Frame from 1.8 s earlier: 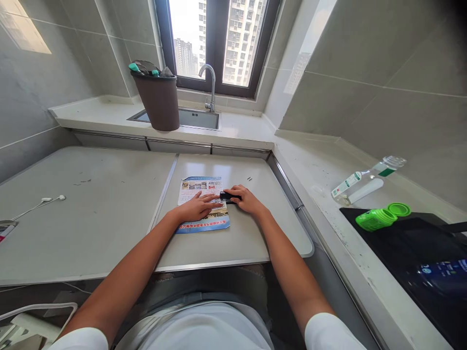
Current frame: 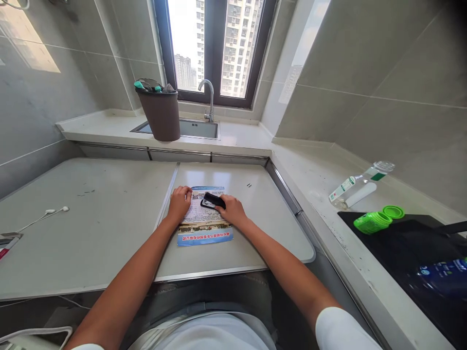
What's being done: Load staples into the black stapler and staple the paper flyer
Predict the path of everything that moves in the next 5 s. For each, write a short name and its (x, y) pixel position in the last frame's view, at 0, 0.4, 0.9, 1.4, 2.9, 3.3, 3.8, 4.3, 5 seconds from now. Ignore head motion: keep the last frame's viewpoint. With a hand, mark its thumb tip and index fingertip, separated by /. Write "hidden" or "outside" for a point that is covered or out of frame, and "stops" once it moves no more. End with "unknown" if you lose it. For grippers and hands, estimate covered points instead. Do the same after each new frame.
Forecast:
black stapler: (213, 201) (231, 207) (254, 210) (250, 209) (247, 209) (216, 209) (211, 205) (200, 207) (208, 210)
printed paper flyer: (206, 216) (225, 223) (248, 223) (244, 222) (238, 220) (207, 224) (199, 216) (190, 221) (197, 225)
small strip of staples: (249, 185) (249, 185) (249, 185) (249, 185) (248, 185) (223, 182) (213, 184) (195, 187) (194, 187)
left hand: (190, 193)/(193, 194) (183, 197)/(185, 197) (184, 198)/(185, 198) (184, 199)/(185, 198) (184, 199)/(186, 197) (181, 195)/(183, 194) (175, 190)/(177, 188) (179, 196)/(180, 194) (189, 198)/(190, 198)
right hand: (217, 206)/(218, 201) (235, 213)/(235, 208) (258, 206)/(257, 207) (256, 194)/(260, 201) (245, 197)/(244, 187) (216, 199)/(213, 189) (209, 193)/(213, 185) (196, 197)/(194, 189) (212, 199)/(209, 190)

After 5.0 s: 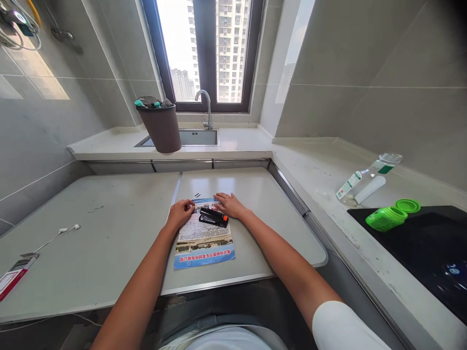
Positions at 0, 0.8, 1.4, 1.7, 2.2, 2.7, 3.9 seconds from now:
black stapler: (214, 217) (214, 216) (213, 216) (218, 215) (233, 213) (226, 210) (227, 211)
printed paper flyer: (204, 232) (205, 231) (204, 231) (209, 231) (226, 228) stops
left hand: (194, 206)/(195, 206) (193, 207)/(194, 206) (193, 207)/(195, 206) (196, 207)/(197, 207) (212, 218)/(213, 215) stops
right hand: (216, 205)/(213, 197) (247, 198)/(242, 199) (219, 225)/(215, 214) (225, 224)/(227, 219) (239, 223)/(242, 217) (231, 213)/(230, 208) (241, 203)/(246, 211)

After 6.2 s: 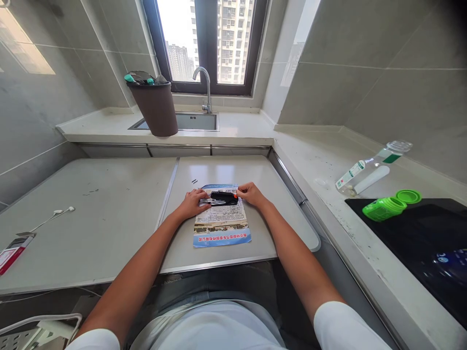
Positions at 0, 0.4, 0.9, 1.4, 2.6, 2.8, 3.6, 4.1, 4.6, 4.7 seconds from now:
left hand: (210, 205)/(209, 201) (210, 205)/(210, 201) (210, 197)/(210, 193) (204, 190)/(207, 190) (204, 194)/(204, 190) (206, 196)/(205, 192) (210, 205)/(202, 200) (191, 189)/(192, 187) (188, 190)/(190, 186) (188, 190)/(190, 186)
right hand: (238, 192)/(248, 195) (234, 188)/(240, 195) (223, 199)/(224, 193) (224, 198)/(214, 197) (226, 195)/(227, 190) (223, 199)/(225, 194) (214, 207)/(211, 207) (248, 182)/(246, 183) stops

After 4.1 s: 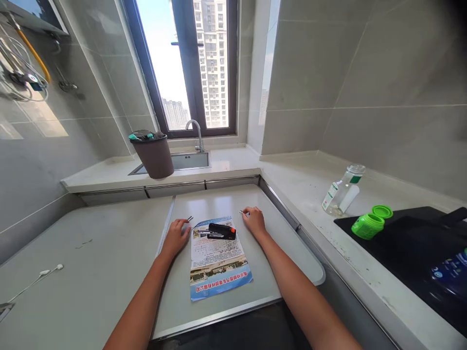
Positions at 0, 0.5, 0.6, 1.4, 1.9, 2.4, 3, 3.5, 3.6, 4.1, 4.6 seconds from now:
small strip of staples: (190, 219) (190, 219) (190, 219) (191, 229) (192, 237) hidden hidden hidden hidden hidden hidden
left hand: (188, 227)/(189, 224) (185, 229)/(187, 223) (185, 228)/(187, 223) (184, 231)/(186, 231) (194, 238)/(198, 235) (198, 237)/(201, 236) (203, 240)/(205, 240) stops
right hand: (243, 213)/(242, 214) (244, 215)/(241, 216) (244, 215)/(241, 216) (242, 217)/(237, 213) (237, 216)/(233, 215) (220, 240)/(213, 223) (220, 243)/(213, 230) stops

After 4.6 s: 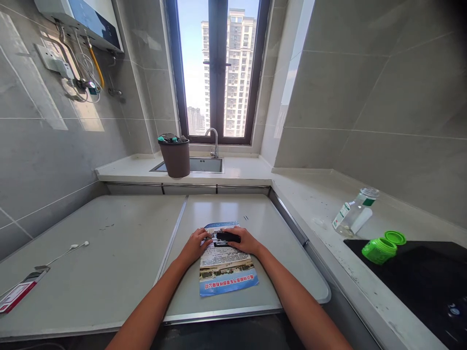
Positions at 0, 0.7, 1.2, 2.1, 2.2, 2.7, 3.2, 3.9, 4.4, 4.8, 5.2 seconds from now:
black stapler: (227, 237) (233, 234) (232, 235) (224, 245) (227, 237) (251, 222) (244, 233) (244, 235) (239, 238) (244, 236) (251, 227)
printed paper flyer: (225, 258) (225, 258) (225, 258) (225, 258) (225, 258) (220, 245) (212, 244) stops
left hand: (211, 239)/(212, 239) (210, 239)/(213, 238) (212, 242)/(217, 239) (214, 245)/(212, 245) (214, 241)/(211, 241) (213, 247)/(216, 239) stops
right hand: (228, 244)/(222, 230) (232, 240)/(229, 227) (232, 241)/(229, 228) (225, 250)/(220, 235) (226, 243)/(223, 230) (248, 226)/(248, 216) (242, 238)/(236, 227) (242, 237)/(234, 231) (244, 238)/(236, 238) (248, 239)/(239, 229) (254, 232)/(254, 229)

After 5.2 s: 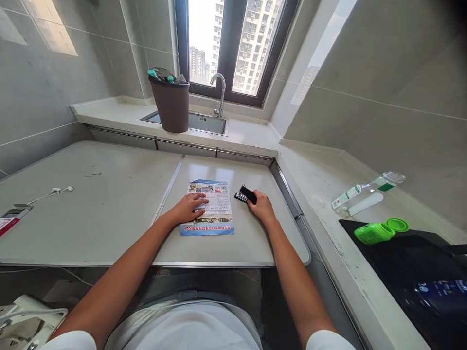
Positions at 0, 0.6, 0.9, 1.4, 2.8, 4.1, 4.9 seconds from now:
black stapler: (246, 195) (213, 192) (215, 198) (246, 204) (247, 206) (195, 201) (195, 204)
printed paper flyer: (208, 208) (208, 208) (215, 214) (245, 219) (245, 218) (189, 215) (190, 218)
small strip of staples: (243, 186) (243, 186) (243, 186) hidden hidden (201, 179) (196, 179)
left hand: (204, 210)/(209, 203) (195, 200)/(200, 201) (187, 196)/(191, 198) (190, 194)/(193, 195) (164, 185)/(160, 183) (159, 187)/(154, 191) (159, 187)/(154, 190)
right hand: (249, 200)/(249, 197) (216, 198)/(219, 196) (220, 204)/(221, 200) (247, 210)/(248, 205) (256, 194)/(256, 197) (199, 190)/(197, 181) (242, 190)/(236, 189)

